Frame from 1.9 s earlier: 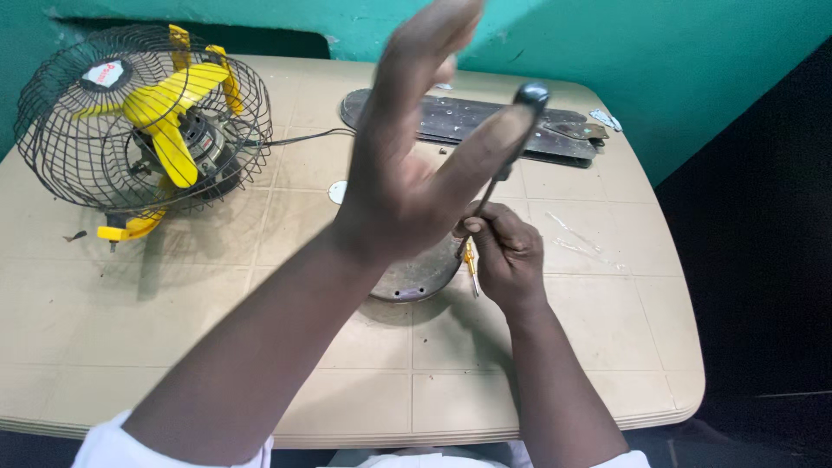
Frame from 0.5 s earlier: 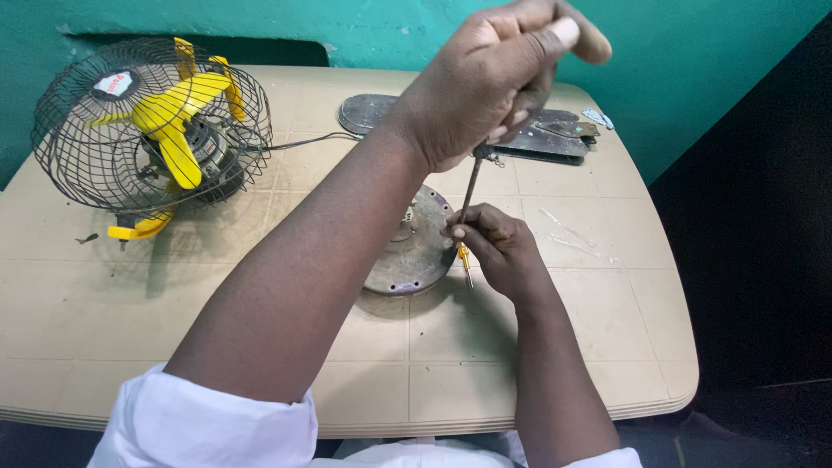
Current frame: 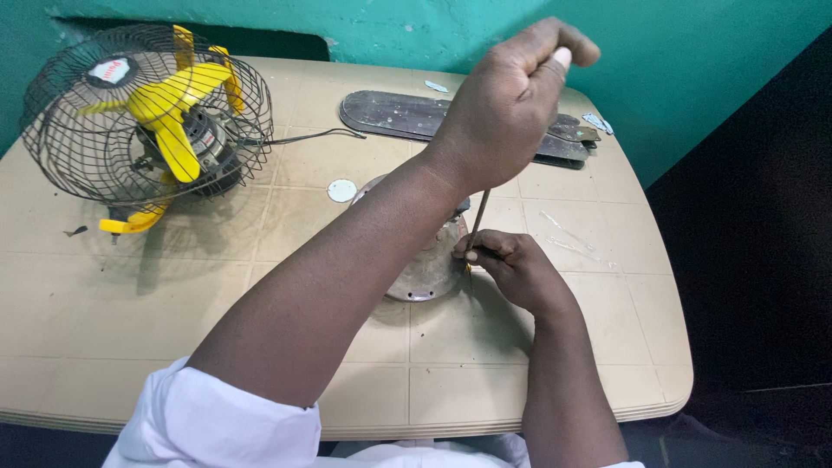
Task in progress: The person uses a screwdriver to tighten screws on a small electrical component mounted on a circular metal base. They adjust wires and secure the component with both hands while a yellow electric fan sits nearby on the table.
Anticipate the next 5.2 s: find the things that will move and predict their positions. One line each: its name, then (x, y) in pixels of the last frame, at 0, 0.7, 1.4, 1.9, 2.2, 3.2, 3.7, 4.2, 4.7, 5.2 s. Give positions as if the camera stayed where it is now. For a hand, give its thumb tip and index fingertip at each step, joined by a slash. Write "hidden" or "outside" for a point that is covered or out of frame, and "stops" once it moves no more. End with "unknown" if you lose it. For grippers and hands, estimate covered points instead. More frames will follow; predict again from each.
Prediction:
black-handled screwdriver: (497, 156) (510, 171) (498, 154) (490, 141) (514, 170) (506, 145) (508, 149) (505, 147) (498, 145) (514, 148)
round metal fan motor base: (416, 250) (397, 242) (390, 243) (405, 252) stops
left hand: (564, 49)/(594, 49) (601, 56)/(628, 49) (543, 11)/outside (569, 55)/(552, 74) (616, 114)/(603, 107) (575, 78)/(550, 61) (558, 92)/(597, 39) (572, 96)/(569, 47) (560, 94)/(540, 40) (566, 93)/(599, 28)
right hand: (465, 253)/(456, 250) (474, 248)/(466, 236) (459, 250)/(452, 234) (456, 241)/(459, 234) (454, 240)/(456, 236) (452, 239)/(454, 232) stops

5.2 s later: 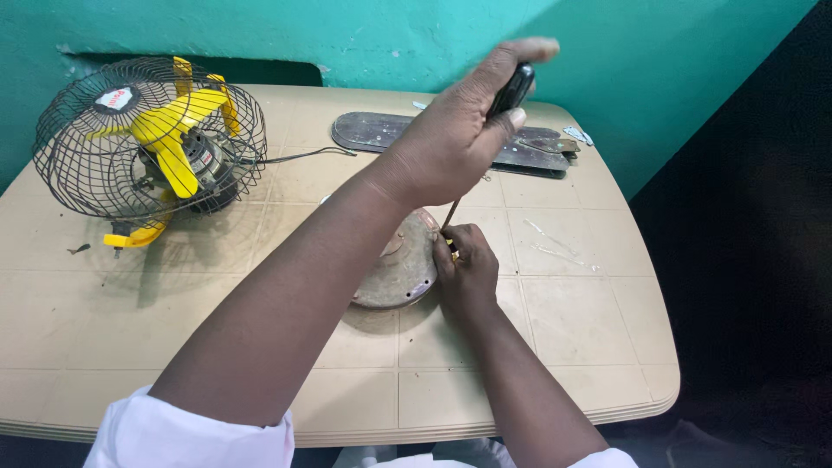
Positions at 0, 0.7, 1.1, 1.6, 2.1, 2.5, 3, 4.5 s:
black-handled screwdriver: (480, 152) (485, 158) (467, 150) (470, 152) (477, 152) (467, 162) (469, 154) (420, 176)
round metal fan motor base: (394, 256) (393, 259) (395, 258) (392, 259) (396, 258) (393, 262) (393, 258) (392, 274)
left hand: (522, 104)/(542, 48) (527, 119)/(551, 80) (514, 89)/(496, 41) (512, 108)/(498, 76) (521, 113)/(521, 67) (507, 113)/(531, 53) (517, 117)/(500, 82) (473, 148)/(442, 114)
right hand: (438, 240)/(441, 234) (439, 241)/(440, 237) (437, 244)/(440, 233) (436, 243)/(439, 237) (439, 244)/(442, 237) (441, 248)/(439, 238) (437, 243)/(439, 238) (408, 282)/(412, 270)

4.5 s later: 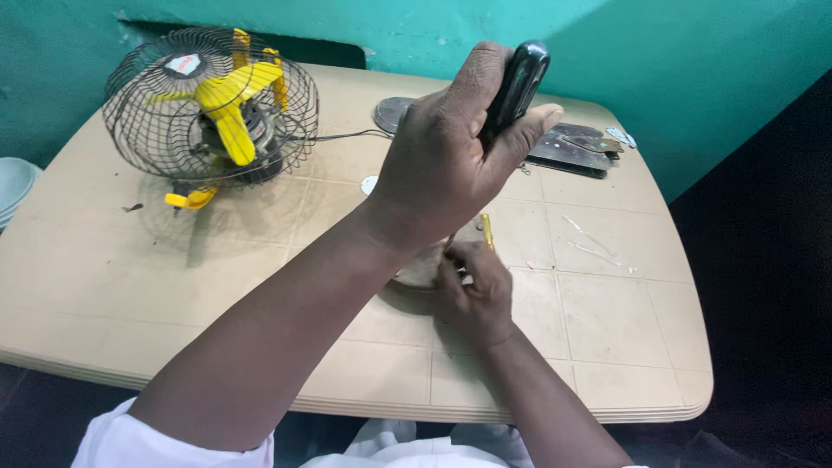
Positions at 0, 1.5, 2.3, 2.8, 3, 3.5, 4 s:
black-handled screwdriver: (487, 149) (408, 152) (409, 161) (418, 165) (426, 167) (422, 171) (423, 182)
round metal fan motor base: (429, 252) (427, 236) stops
left hand: (546, 124)/(518, 89) (454, 116)/(446, 95) (454, 109)/(430, 70) (476, 117)/(436, 93) (480, 134)/(462, 96) (489, 132)/(462, 105) (482, 121)/(461, 101)
right hand: (444, 262)/(449, 250) (392, 279)/(404, 264) (400, 279)/(405, 256) (398, 277)/(404, 262) stops

